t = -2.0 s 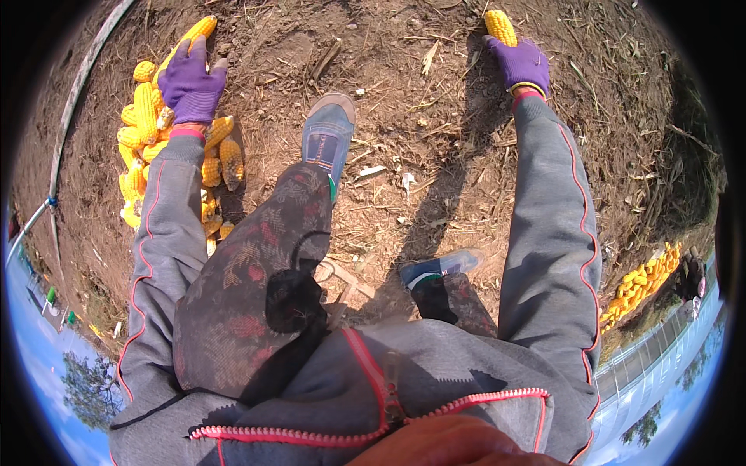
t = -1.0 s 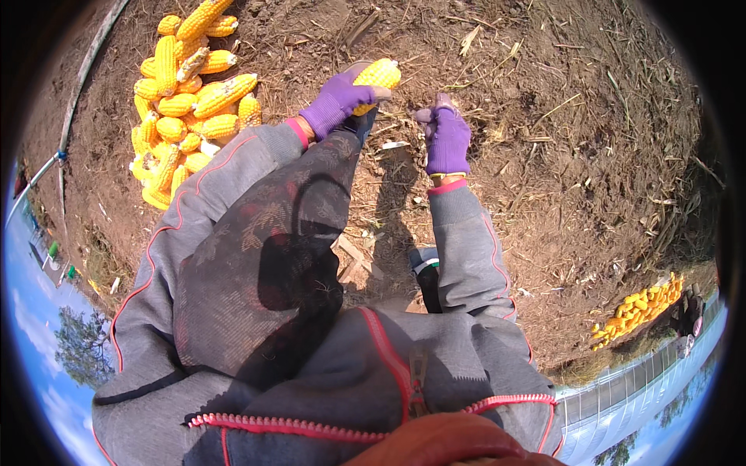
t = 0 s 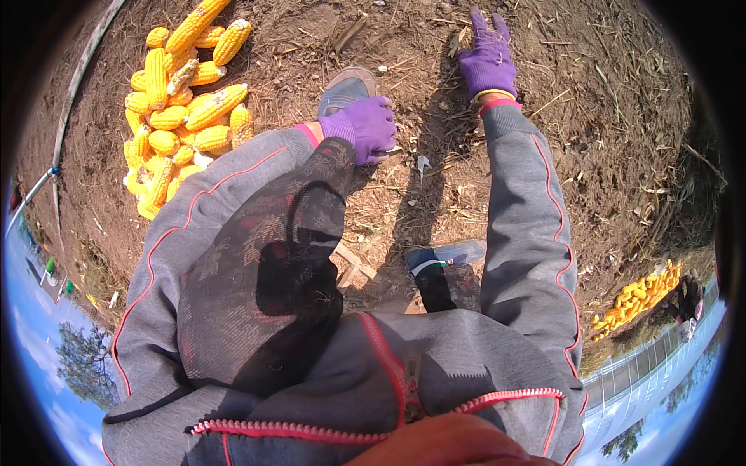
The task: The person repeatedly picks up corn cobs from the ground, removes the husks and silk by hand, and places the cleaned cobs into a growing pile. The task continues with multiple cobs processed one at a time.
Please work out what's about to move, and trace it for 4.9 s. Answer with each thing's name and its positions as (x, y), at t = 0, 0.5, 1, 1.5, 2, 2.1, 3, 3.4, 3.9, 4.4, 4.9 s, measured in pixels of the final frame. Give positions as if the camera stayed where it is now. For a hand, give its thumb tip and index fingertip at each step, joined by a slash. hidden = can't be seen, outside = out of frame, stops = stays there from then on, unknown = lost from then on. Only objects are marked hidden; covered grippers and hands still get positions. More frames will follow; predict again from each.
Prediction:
right hand: (472, 34)/(475, 16) (366, 42)/(358, 23) (435, 54)/(446, 32) (468, 154)/(482, 136) (511, 138)/(524, 134) (530, 134)/(546, 136) (456, 107)/(490, 91) (420, 159)/(421, 148) (465, 101)/(447, 83) (526, 88)/(531, 92) (501, 158)/(515, 157)

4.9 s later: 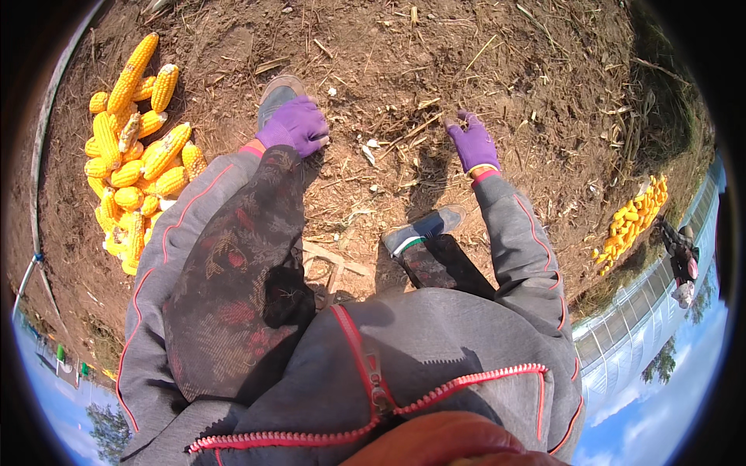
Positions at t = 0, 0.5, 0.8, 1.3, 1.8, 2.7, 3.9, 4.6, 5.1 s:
clump of dry stalk scraps and corn silk: (413, 126) (413, 126) (413, 126) (413, 126) (413, 126) (413, 126) (397, 151) (414, 185) (414, 185)
right hand: (447, 120)/(462, 116) (406, 49)/(416, 53) (282, 51)/(257, 33) (353, 25)/outside (314, 17)/(311, 11) (350, 24)/outside (372, 186)/(370, 154) (433, 152)/(453, 128) (426, 155)/(432, 148)

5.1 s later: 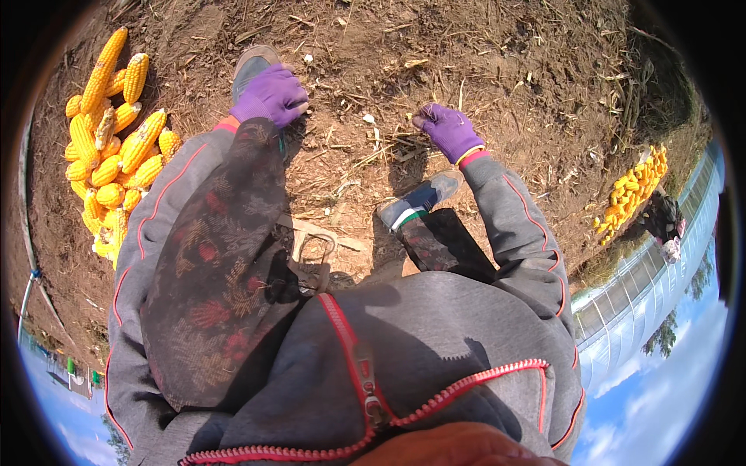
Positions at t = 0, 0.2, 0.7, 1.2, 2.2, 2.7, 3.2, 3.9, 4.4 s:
left hand: (307, 103)/(294, 103) (307, 103)/(295, 101) (306, 104)/(296, 101) (307, 103)/(300, 98) (305, 104)/(299, 99) (306, 103)/(300, 98) (305, 105)/(298, 100) (306, 103)/(300, 98) (265, 55)/(265, 47)
right hand: (416, 119)/(423, 112) (449, 92)/(461, 77) (474, 42)/(496, 32) (432, 129)/(454, 111) (415, 118)/(451, 104) (476, 86)/(493, 111) (487, 106)/(500, 115) (466, 103)/(476, 104) (500, 163)/(518, 137)

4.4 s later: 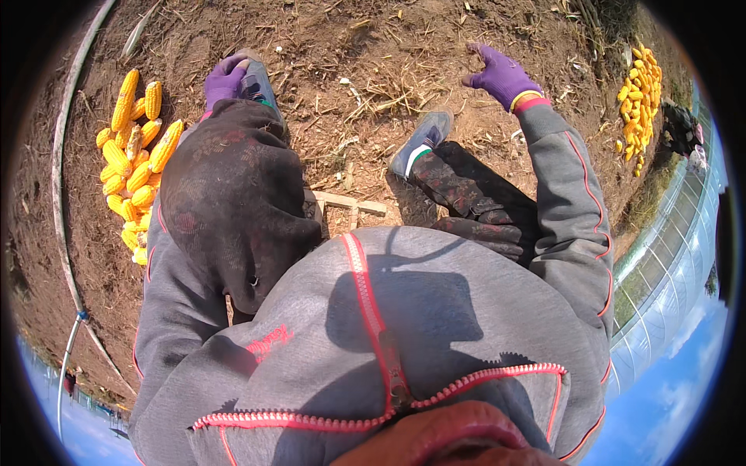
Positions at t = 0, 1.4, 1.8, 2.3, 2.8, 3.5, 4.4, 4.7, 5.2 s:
clump of dry stalk scraps and corn silk: (390, 98) (390, 98) (390, 98) (390, 98) (390, 98) (390, 98) (390, 98) (390, 98) (351, 89)
left hand: (248, 60)/(247, 56) (466, 142)/(528, 55) unknown
right hand: (465, 72)/(471, 47) (424, 154)/(432, 147) (404, 158)/(415, 154) (386, 166)/(397, 157) (389, 153)/(401, 146) (359, 19)/(362, 37) (365, 36)/(366, 38) (388, 74)/(399, 69) (360, 91)/(364, 81)

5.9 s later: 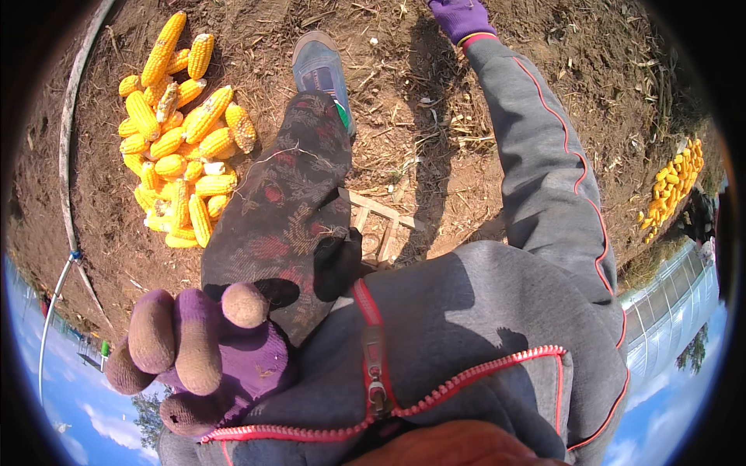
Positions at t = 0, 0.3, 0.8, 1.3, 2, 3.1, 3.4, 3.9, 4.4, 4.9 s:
clump of dry stalk scraps and corn silk: (457, 116) (433, 141) (466, 147) (502, 145) (514, 149) (533, 126) (512, 120) (572, 81) (562, 42) (560, 39)
left hand: (176, 412)/(111, 360) (168, 418)/(160, 406) (198, 428)/(155, 405) (207, 446)/(143, 407) (244, 448)/(164, 426) (256, 456)/(171, 418) (246, 449)/(171, 418) (266, 425)/(200, 397) (300, 411)/(260, 390) (367, 358)/(365, 209)
right hand: (431, 7)/outside (423, 147)/(425, 130) (412, 157)/(406, 153) (473, 113)/(482, 78) (478, 115)/(473, 123) (508, 113)/(524, 104) (478, 124)/(506, 106) (555, 85)/(570, 86) (523, 38)/(560, 38) (542, 41)/(561, 50)

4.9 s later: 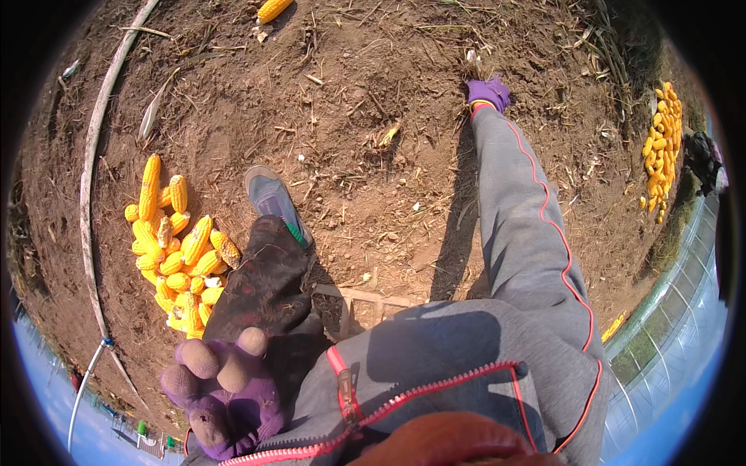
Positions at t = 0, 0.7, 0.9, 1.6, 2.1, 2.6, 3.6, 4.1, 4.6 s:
short yellow corn cob: (274, 8) (274, 8) (274, 8) (299, 3) (279, 11) (231, 170) (226, 191) stops
pale dry corn husk: (152, 114) (152, 114) (152, 114) (152, 114) hidden hidden (166, 88) (228, 104) (313, 135)
clump of dry stalk scraps and corn silk: (472, 72) (381, 87) (367, 94) (358, 105) stops
left hand: (205, 408)/(164, 364) (151, 382)/(125, 303) (134, 374)/(113, 300) (93, 301)/(91, 259) (244, 133)/(253, 125) (244, 170)/(239, 157) (173, 107)/(150, 96) (193, 78)/(195, 80) (324, 161)/(312, 150)
right hand: (469, 79)/(492, 77) (407, 94)/(402, 70) (383, 109)/(395, 71) (310, 10)/outside (266, 28)/(288, 12) (255, 176)/(259, 169) (342, 158)/(349, 152) (338, 160)/(345, 154) (339, 164)/(345, 159)

